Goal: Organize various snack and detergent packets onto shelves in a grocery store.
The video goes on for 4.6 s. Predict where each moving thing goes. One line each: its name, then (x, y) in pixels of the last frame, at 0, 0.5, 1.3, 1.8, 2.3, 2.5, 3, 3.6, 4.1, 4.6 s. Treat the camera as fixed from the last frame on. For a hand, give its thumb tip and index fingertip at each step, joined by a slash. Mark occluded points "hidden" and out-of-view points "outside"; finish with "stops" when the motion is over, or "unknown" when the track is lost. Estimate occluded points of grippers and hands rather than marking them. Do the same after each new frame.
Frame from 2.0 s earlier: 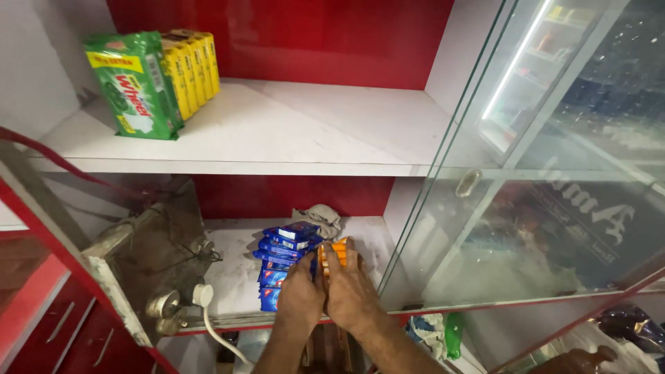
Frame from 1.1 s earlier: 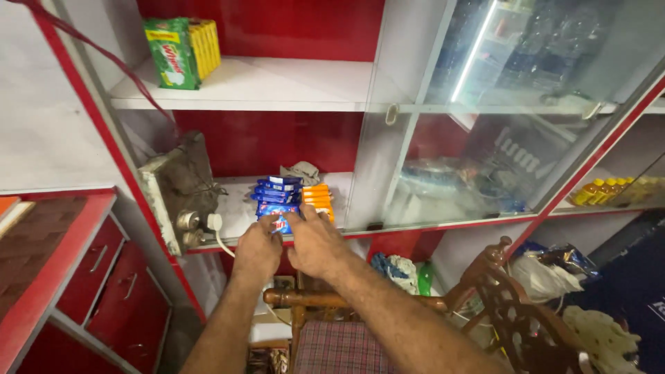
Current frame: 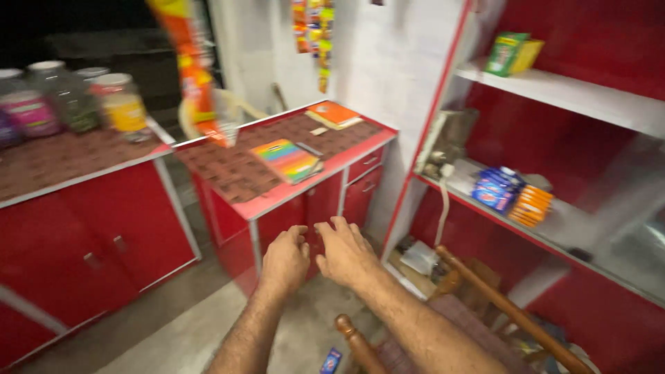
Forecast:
left hand: (305, 242)/(305, 229) (158, 314)/(158, 293) (171, 321)/(173, 303) (250, 295)/(252, 283) (275, 303)/(280, 296) (281, 319)/(286, 312) (294, 348)/(298, 341) (315, 362)/(317, 353) (324, 356)/(326, 347) (330, 354)/(333, 346)
right hand: (320, 261)/(320, 224) (167, 339)/(167, 289) (175, 338)/(180, 291) (249, 311)/(260, 280) (269, 309)/(282, 291) (273, 325)/(288, 303) (284, 366)/(298, 347) outside/(315, 365) outside/(329, 362) outside/(333, 360)

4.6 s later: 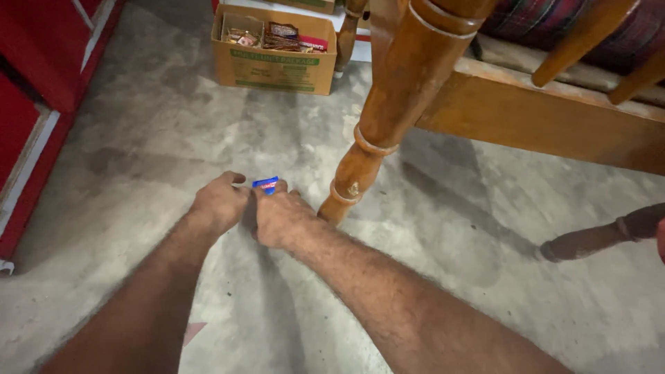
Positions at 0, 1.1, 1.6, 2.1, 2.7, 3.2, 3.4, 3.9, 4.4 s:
blue Rin detergent bar packet: (266, 188) (252, 219) (238, 245) (128, 286) outside outside outside hidden hidden
left hand: (245, 192)/(239, 179) (246, 215)/(245, 202) (240, 199)/(249, 211) (163, 207)/(172, 220) (20, 206)/(48, 203) (101, 210)/(81, 196) (74, 191)/(62, 190) outside unknown
right hand: (259, 235)/(261, 192) (248, 228)/(253, 200) (239, 241)/(239, 212) (142, 289)/(182, 203) outside/(74, 246) (13, 338)/(111, 219) outside/(86, 211) unknown

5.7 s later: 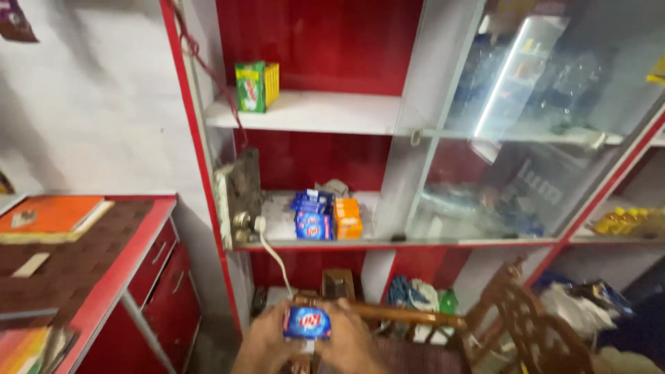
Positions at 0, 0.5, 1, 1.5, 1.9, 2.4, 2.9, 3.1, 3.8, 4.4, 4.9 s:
blue Rin detergent bar packet: (308, 322) (331, 251) (326, 221) (319, 215) (317, 222) (319, 223) (316, 224) (316, 224) (316, 223) (315, 226) (320, 217)
left hand: (302, 342)/(294, 302) (325, 264)/(315, 232) (319, 232)/(313, 209) (310, 225)/(305, 204) (306, 230)/(308, 205) (307, 220)/(309, 199) (310, 223)/(307, 202) (307, 220)/(307, 201) (308, 228)/(308, 203) (305, 225)/(308, 206) (317, 231)/(308, 197)
right hand: (315, 339)/(315, 300) (343, 263)/(339, 235) (341, 227)/(335, 207) (335, 220)/(326, 203) (331, 219)/(323, 210) (328, 218)/(319, 207) (324, 217)/(318, 210) (324, 219)/(318, 212) (324, 225)/(318, 206) (326, 227)/(319, 208) (323, 226)/(321, 195)

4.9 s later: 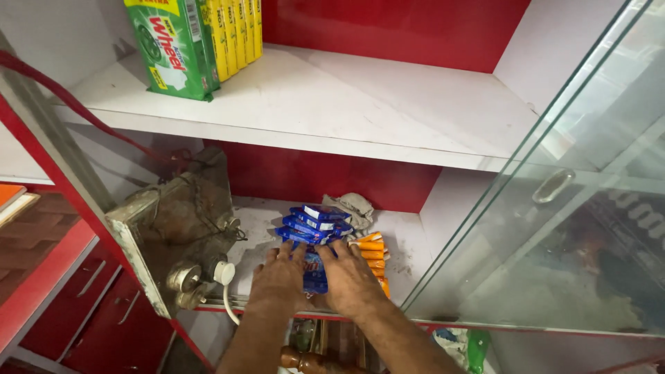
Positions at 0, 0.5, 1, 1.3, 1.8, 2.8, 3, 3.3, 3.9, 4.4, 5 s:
blue Rin detergent bar packet: (315, 278) (307, 288) (311, 318) (311, 318) (311, 318) (311, 318) hidden hidden hidden hidden hidden
left hand: (306, 308)/(301, 242) (286, 294)/(289, 258) (271, 347)/(278, 316) outside/(260, 365) outside unknown
right hand: (317, 303)/(320, 244) (317, 322)/(317, 265) outside/(311, 341) outside outside unknown

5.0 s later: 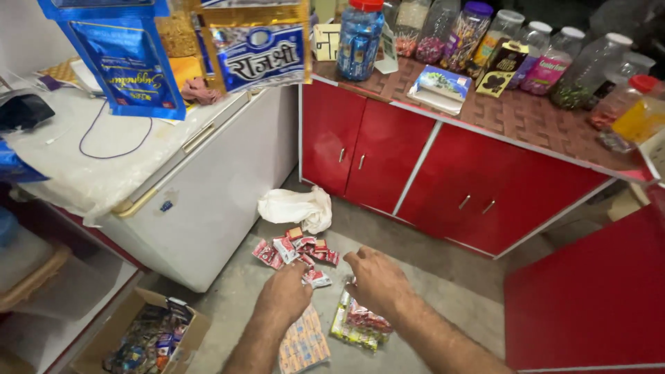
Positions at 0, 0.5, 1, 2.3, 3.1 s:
left hand: (306, 285)/(303, 268) (295, 290)/(292, 276) (311, 292)/(309, 275) (323, 274)/(318, 260) (321, 274)/(315, 264)
right hand: (350, 288)/(347, 260) (317, 290)/(318, 262) (323, 295)/(319, 271) (328, 276)/(324, 263) (324, 276)/(322, 262)

